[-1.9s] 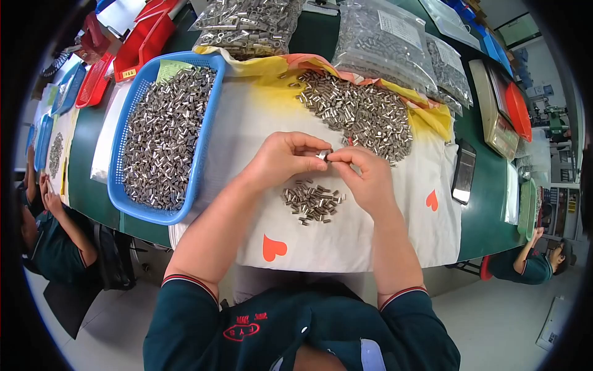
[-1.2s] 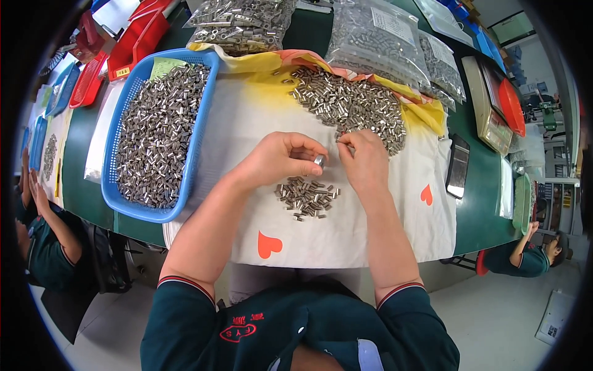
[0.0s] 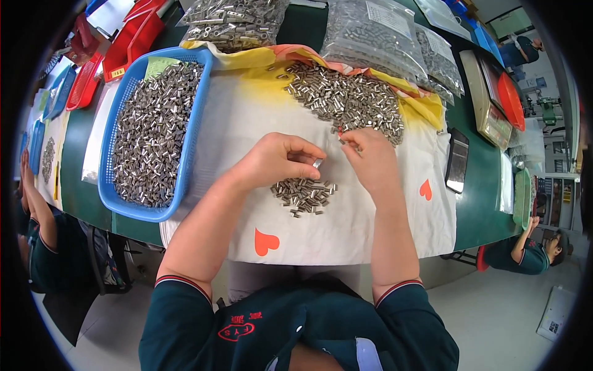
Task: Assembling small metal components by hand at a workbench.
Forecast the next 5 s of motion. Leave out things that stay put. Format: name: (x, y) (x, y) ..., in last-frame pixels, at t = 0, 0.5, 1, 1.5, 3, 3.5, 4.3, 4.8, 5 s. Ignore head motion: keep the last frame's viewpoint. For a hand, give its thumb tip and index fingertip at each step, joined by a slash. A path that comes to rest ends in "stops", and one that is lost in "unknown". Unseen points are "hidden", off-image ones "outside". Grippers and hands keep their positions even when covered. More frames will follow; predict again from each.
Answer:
round silver metal ring gauge: (317, 163) (315, 148) (316, 148) (317, 148) (315, 147) (316, 147) (316, 159) (316, 148) (316, 148)
small silver metal sleeve: (341, 141) (326, 150) (321, 147) (325, 149) hidden hidden hidden hidden hidden
left hand: (316, 173)/(321, 156) (313, 156)/(318, 142) (316, 155)/(317, 140) (315, 153)/(319, 139) (315, 158)/(317, 143) (316, 158)/(318, 141) (317, 168)/(320, 151) (314, 157)/(320, 142) (314, 157)/(320, 139)
right hand: (347, 144)/(349, 139) (331, 156)/(330, 150) (328, 154)/(325, 145) (332, 151)/(331, 139) (327, 155)/(329, 151) (328, 157)/(330, 152) (326, 161)/(327, 153) (335, 128)/(336, 126) (335, 130)/(335, 129)

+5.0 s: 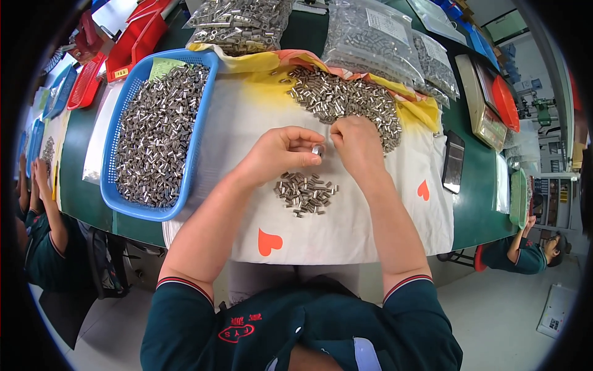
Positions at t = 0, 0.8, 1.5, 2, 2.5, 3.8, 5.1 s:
round silver metal ring gauge: (318, 150) (317, 149) (322, 162) (319, 151) (318, 150) stops
left hand: (316, 159)/(321, 142) (316, 158)/(319, 142) (321, 172)/(324, 157) (320, 161)/(322, 146) (317, 159)/(318, 144) stops
right hand: (336, 134)/(336, 133) (329, 157)/(328, 151) (347, 139)/(350, 135) (342, 147)/(344, 140) (331, 157)/(330, 150) stops

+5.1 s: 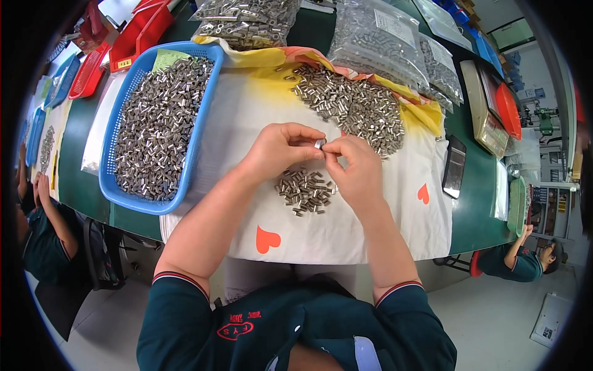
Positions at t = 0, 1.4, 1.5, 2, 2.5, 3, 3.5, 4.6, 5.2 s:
round silver metal ring gauge: (320, 144) (321, 142) (320, 145) (320, 148) (321, 155) (322, 145) (321, 146) (325, 163) (322, 147)
small silver metal sleeve: hidden hidden hidden hidden hidden hidden hidden (345, 129) (327, 151)
left hand: (318, 153)/(321, 138) (319, 151)/(322, 137) (319, 152)/(322, 137) (318, 157)/(321, 143) (320, 160)/(323, 146) (321, 154)/(325, 140) (320, 155)/(324, 137) (323, 173)/(327, 157) (319, 156)/(324, 141)
right hand: (330, 153)/(329, 147) (336, 148)/(337, 145) (330, 154)/(331, 152) (331, 160)/(332, 155) (332, 161)/(335, 155) (341, 129)/(342, 129) (335, 153)/(334, 146) (345, 134)/(347, 129) (332, 156)/(332, 150)

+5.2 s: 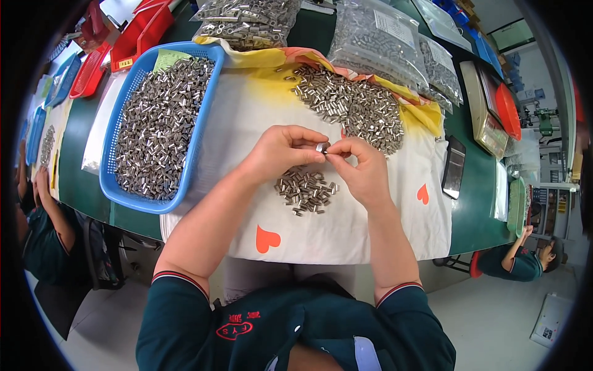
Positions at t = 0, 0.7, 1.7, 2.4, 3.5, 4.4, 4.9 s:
round silver metal ring gauge: (322, 147) (323, 160) (322, 149) (323, 155) (321, 145) (322, 158) (322, 145)
left hand: (319, 156)/(324, 141) (323, 169)/(326, 154) (321, 157)/(323, 142) (321, 163)/(326, 149) (318, 153)/(322, 137) (320, 167)/(324, 152) (320, 154)/(324, 140)
right hand: (332, 157)/(332, 150) (332, 122)/(329, 117) (333, 158)/(335, 154) (330, 156)/(332, 154) (335, 153)/(334, 144) (339, 124)/(344, 118) (331, 155)/(330, 148)

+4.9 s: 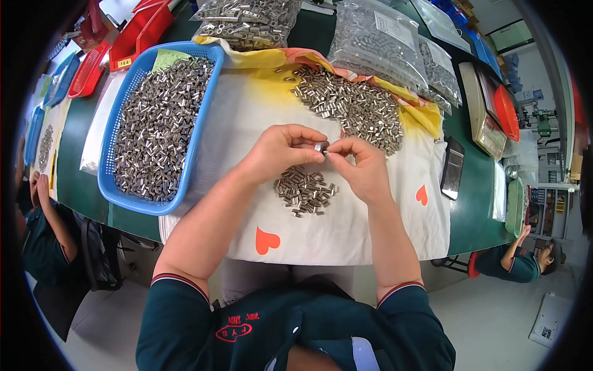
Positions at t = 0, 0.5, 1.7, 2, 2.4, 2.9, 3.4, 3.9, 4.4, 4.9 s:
round silver metal ring gauge: (322, 147) (322, 155) (320, 149) (323, 160) (321, 153) (323, 151) (323, 160) (324, 156) stops
left hand: (320, 156)/(324, 142) (322, 163)/(324, 149) (320, 158)/(321, 143) (323, 169)/(325, 154) (322, 162)/(324, 150) (320, 159)/(323, 144) (323, 168)/(325, 155) (323, 166)/(325, 152) (317, 158)/(323, 143) (323, 161)/(325, 148)
right hand: (330, 157)/(330, 149) (332, 163)/(331, 154) (333, 156)/(334, 151) (342, 147)/(342, 143) (343, 134)/(345, 134) (333, 162)/(334, 158) (336, 162)/(336, 154) (344, 139)/(345, 135) (330, 158)/(331, 152) (333, 161)/(334, 154)

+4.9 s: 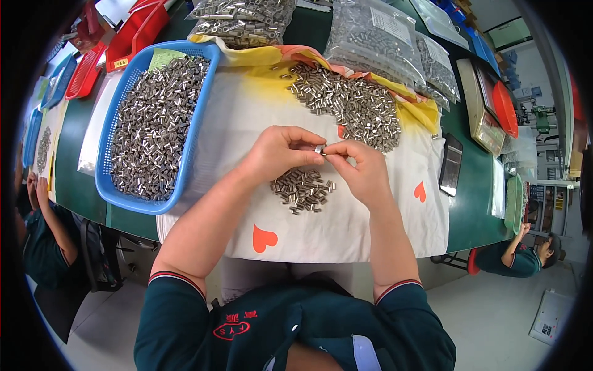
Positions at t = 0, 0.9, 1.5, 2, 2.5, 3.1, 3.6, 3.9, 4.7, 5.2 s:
round silver metal ring gauge: (320, 149) (320, 145) (316, 151) (315, 143) (313, 148) (310, 153) (375, 171) (406, 184) (404, 188) hidden
small silver metal sleeve: hidden (339, 140) (321, 156) (320, 147) (318, 153) hidden hidden hidden hidden hidden
left hand: (319, 158)/(322, 144) (319, 153)/(322, 138) (316, 160)/(319, 146) (312, 153)/(317, 136) (311, 157)/(315, 140) (309, 162)/(313, 141) (376, 182)/(380, 162) (408, 195)/(411, 173) (404, 191)/(407, 178) (336, 175)/(338, 159)
right hand: (330, 157)/(331, 150) (344, 142)/(344, 137) (328, 159)/(330, 154) (325, 153)/(325, 147) (323, 156)/(325, 151) (332, 161)/(332, 155) (393, 188)/(396, 182) (426, 198)/(429, 195) (443, 145)/(444, 150) (403, 145)/(401, 144)

